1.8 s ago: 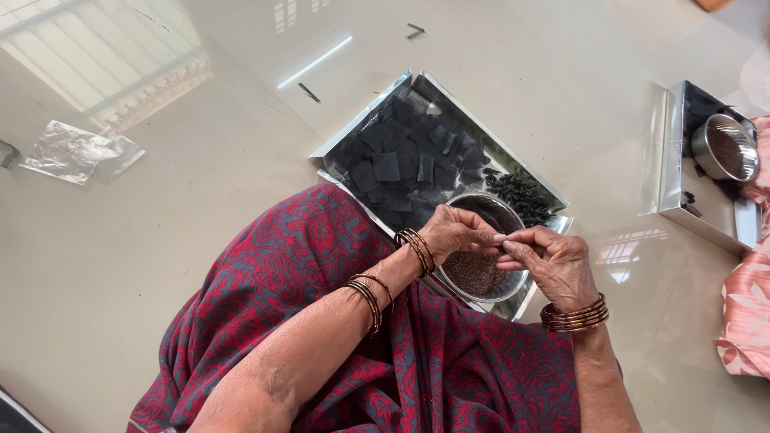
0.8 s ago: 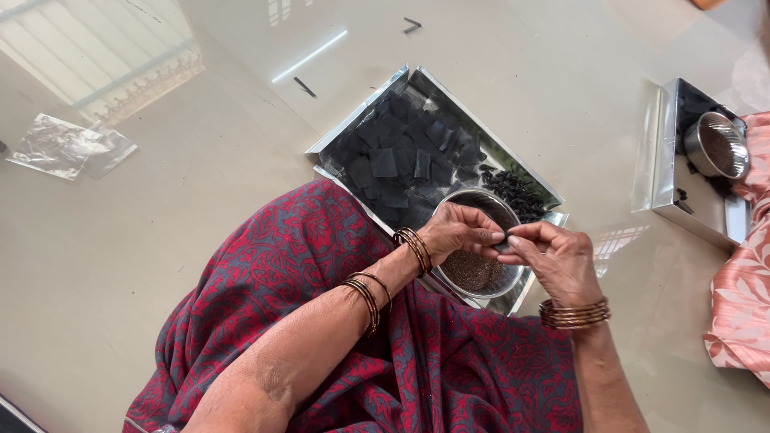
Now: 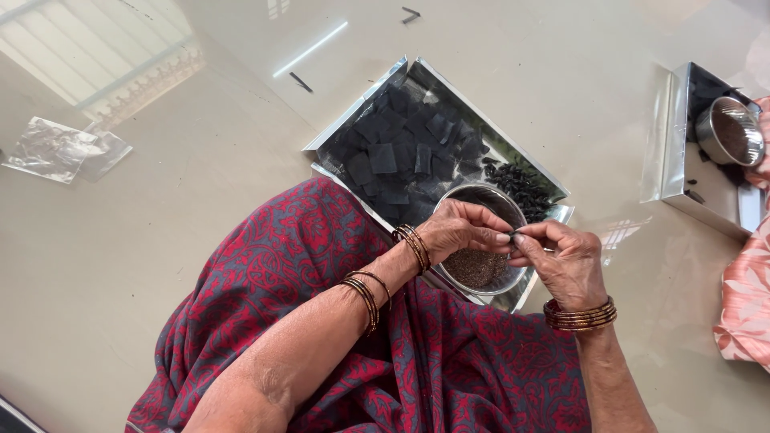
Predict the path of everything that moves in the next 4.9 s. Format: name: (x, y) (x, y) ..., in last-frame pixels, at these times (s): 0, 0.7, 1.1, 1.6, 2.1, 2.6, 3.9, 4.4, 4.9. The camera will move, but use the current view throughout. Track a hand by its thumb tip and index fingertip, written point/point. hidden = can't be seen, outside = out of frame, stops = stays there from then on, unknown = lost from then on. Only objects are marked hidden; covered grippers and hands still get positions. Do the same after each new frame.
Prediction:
small black twisted packet: (513, 238) (514, 249) (518, 249) (519, 243) (516, 245) (511, 252) (503, 267) (502, 276) (513, 268)
left hand: (501, 236)/(506, 230) (504, 240)/(507, 240) (504, 240)/(507, 244) (504, 238)/(509, 238) (503, 237)/(504, 236) (501, 244)/(501, 243) (496, 261)/(495, 258) (494, 272)/(491, 263) (511, 266)/(505, 257)
right hand: (520, 238)/(517, 233) (517, 256)/(513, 237) (517, 259)/(522, 249) (525, 254)/(524, 249) (533, 253)/(527, 244) (525, 269)/(513, 242) (526, 294)/(511, 256) (522, 306)/(506, 266) (515, 272)/(510, 281)

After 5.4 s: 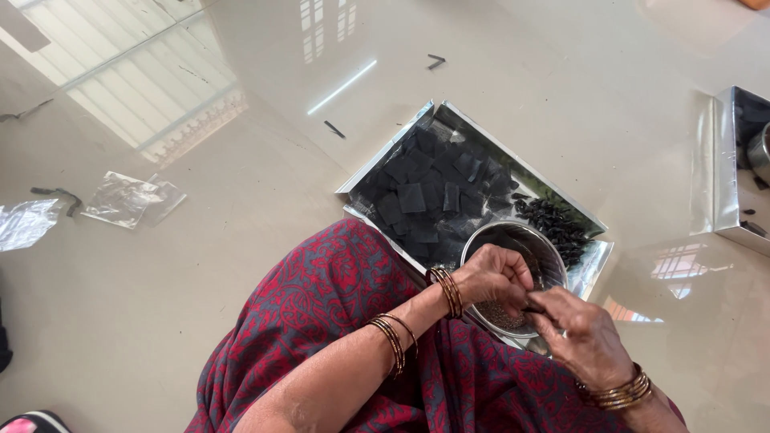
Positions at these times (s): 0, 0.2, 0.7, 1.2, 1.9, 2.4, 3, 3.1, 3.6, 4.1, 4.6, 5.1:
left hand: (523, 300)/(526, 289) (519, 298)/(519, 285) (518, 300)/(518, 289) (531, 303)/(536, 297) (523, 308)/(533, 303) (528, 297)/(536, 289) (519, 306)/(518, 301) (523, 304)/(523, 303) (530, 308)/(531, 306) (522, 306)/(523, 306) (525, 311)/(531, 311) (516, 307)/(521, 307)
right hand: (534, 317)/(533, 291) (531, 334)/(525, 293) (539, 325)/(535, 314) (540, 310)/(539, 316) (537, 320)/(537, 316) (544, 304)/(537, 312) (529, 322)/(532, 313) (536, 312)/(532, 314) (543, 316)/(534, 323) (538, 324)/(537, 312) (550, 314)/(540, 319) (532, 335)/(530, 317)

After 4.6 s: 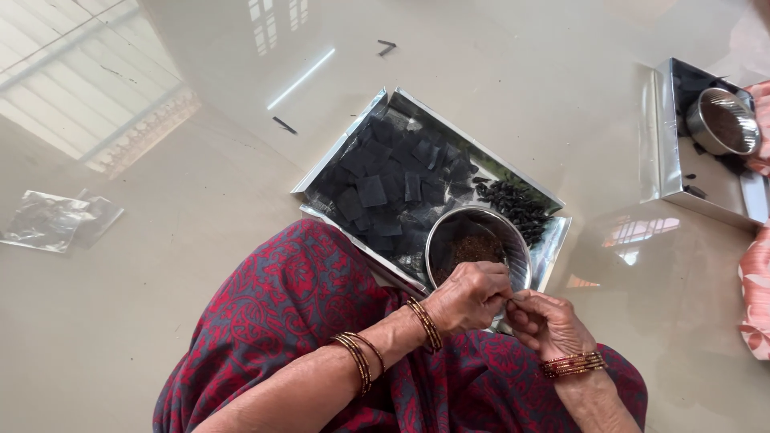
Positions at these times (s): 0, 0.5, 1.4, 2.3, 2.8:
small black twisted packet: (509, 300) (498, 303) (501, 291) (486, 287) hidden
left hand: (497, 296)/(503, 295) (488, 293)/(493, 292) (490, 272)/(482, 283) (482, 286)/(487, 283) (426, 192)/(428, 183)
right hand: (522, 296)/(513, 301) (506, 319)/(502, 301) (505, 292)/(506, 297) (498, 287)/(490, 296) (516, 185)/(517, 194)

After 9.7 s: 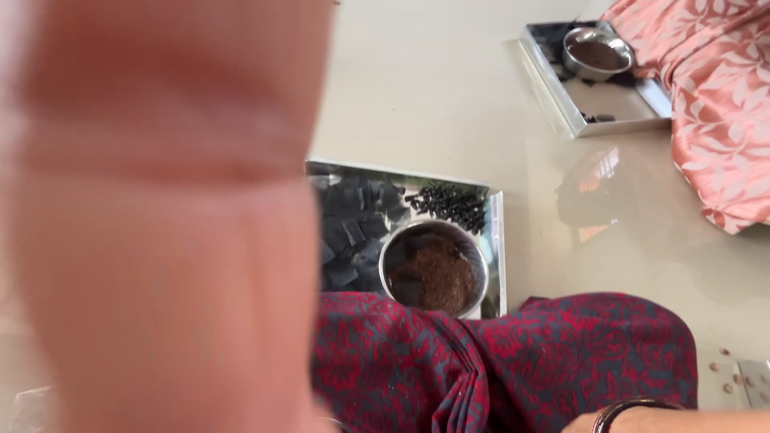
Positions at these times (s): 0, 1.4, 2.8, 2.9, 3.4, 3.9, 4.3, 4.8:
black square wrapper sheet: hidden (424, 256) (389, 263) (388, 265) (399, 260) (407, 250) (416, 253) (375, 215)
left hand: (365, 229)/(366, 209) (373, 280)/(369, 275) (360, 244)/(350, 240) (363, 243)/(351, 242) (381, 251)/(379, 253) (398, 254)/(401, 253) (402, 259)/(402, 247) (370, 217)/(370, 214)
right hand: (692, 123)/(656, 134) (429, 260)/(434, 266) (386, 279)/(391, 250) (389, 277)/(389, 254) (411, 261)/(413, 262) (424, 253)/(422, 260) (434, 269)/(437, 264) (422, 281)/(429, 277)

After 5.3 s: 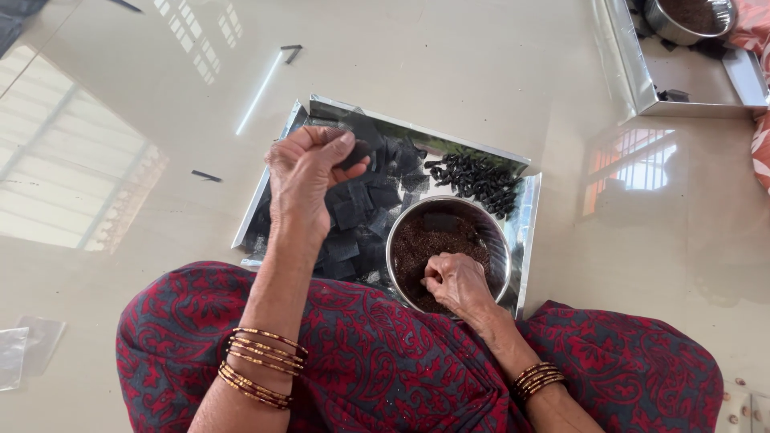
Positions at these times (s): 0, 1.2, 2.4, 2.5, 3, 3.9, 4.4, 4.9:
black square wrapper sheet: (359, 138) (351, 138) (347, 143) (348, 141) (354, 143) (323, 125) (331, 131) (342, 134)
black square wrapper sheet: (431, 283) (445, 258) (452, 267) (459, 262) (438, 257) (418, 227) (428, 220) (443, 243)
black square wrapper sheet: (440, 223) (440, 223) (440, 223) (440, 223) (440, 223) (440, 223) (440, 213) (462, 237)
left hand: (350, 134)/(349, 139) (342, 132)/(341, 138) (339, 136)/(338, 141) (338, 135)/(337, 141) (346, 138)/(344, 145) (312, 126)/(313, 132) (323, 128)/(324, 134) (336, 130)/(334, 135)
right hand: (425, 282)/(434, 276) (455, 246)/(454, 256) (450, 274)/(461, 263) (452, 268)/(460, 262) (445, 257)/(454, 262) (413, 226)/(427, 218) (436, 218)/(440, 217) (460, 244)/(453, 240)

